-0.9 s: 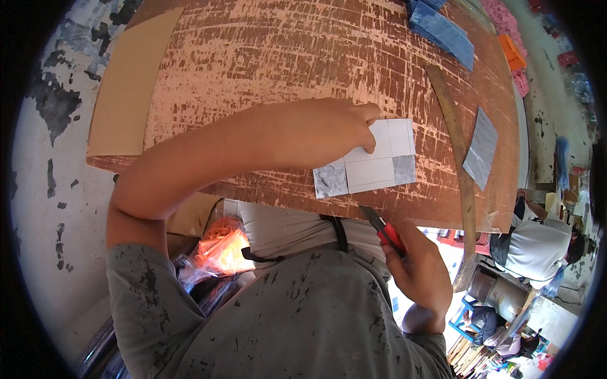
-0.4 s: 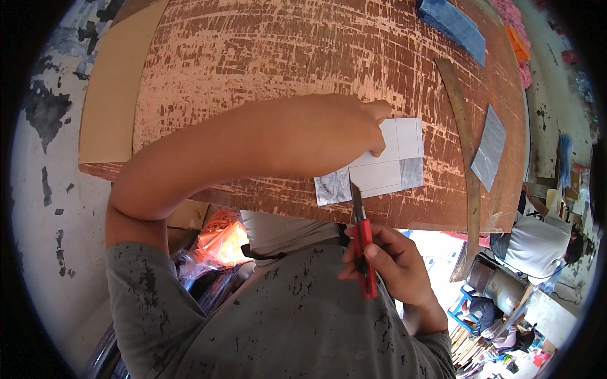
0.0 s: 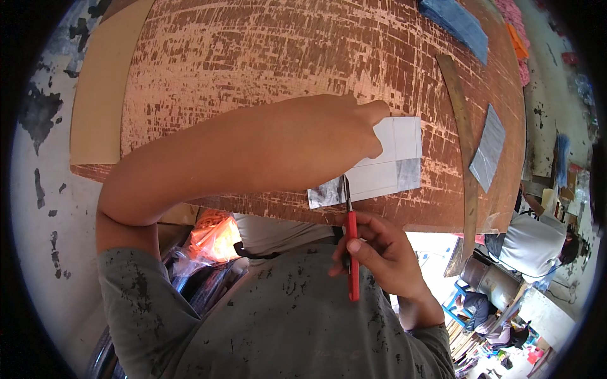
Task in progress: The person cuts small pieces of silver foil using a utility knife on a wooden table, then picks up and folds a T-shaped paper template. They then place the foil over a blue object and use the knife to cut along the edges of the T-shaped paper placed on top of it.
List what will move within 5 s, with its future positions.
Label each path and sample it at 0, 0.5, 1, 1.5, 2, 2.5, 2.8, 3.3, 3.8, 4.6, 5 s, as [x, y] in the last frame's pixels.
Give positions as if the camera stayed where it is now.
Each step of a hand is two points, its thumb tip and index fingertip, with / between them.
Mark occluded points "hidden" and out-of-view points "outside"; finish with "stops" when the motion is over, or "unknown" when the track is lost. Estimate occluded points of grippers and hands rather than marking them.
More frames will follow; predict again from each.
red utility knife: [352, 237] [353, 233] [355, 232] [358, 235] [357, 244] [357, 254] [367, 267] [370, 184] [366, 177] [360, 177] [368, 175]
white T-shaped paper template: [374, 162] [374, 161] [375, 161] [375, 165] [372, 164] [372, 165] [371, 163] [373, 161] [385, 147] hidden hidden
left hand: [346, 153]/[366, 146] [348, 162]/[364, 152] [351, 166]/[367, 153] [354, 170]/[368, 154] [355, 169]/[367, 152] [355, 166]/[367, 146] [354, 162]/[365, 141] [352, 152]/[365, 131] [340, 159]/[356, 134] unknown
right hand: [350, 243]/[342, 221] [350, 239]/[342, 216] [351, 236]/[342, 219] [354, 236]/[344, 220] [354, 247]/[344, 234] [352, 261]/[342, 244] [367, 271]/[352, 258] [390, 198]/[379, 168] [383, 187]/[374, 159] [385, 194]/[372, 160] [398, 195]/[382, 162]

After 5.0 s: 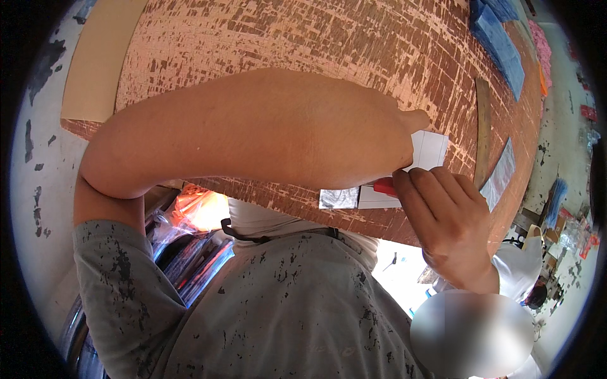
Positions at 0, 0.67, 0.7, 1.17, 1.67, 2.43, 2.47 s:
red utility knife: [387, 186] [405, 187] [406, 187] [408, 186] [438, 235] [417, 266] [417, 266]
white T-shaped paper template: hidden hidden hidden hidden [394, 157] outside outside
right hand: [411, 213]/[405, 177] [421, 210]/[422, 179] [422, 210]/[422, 179] [426, 211]/[426, 185] [436, 245]/[448, 232] [407, 267]/[417, 260] [406, 266]/[416, 260]

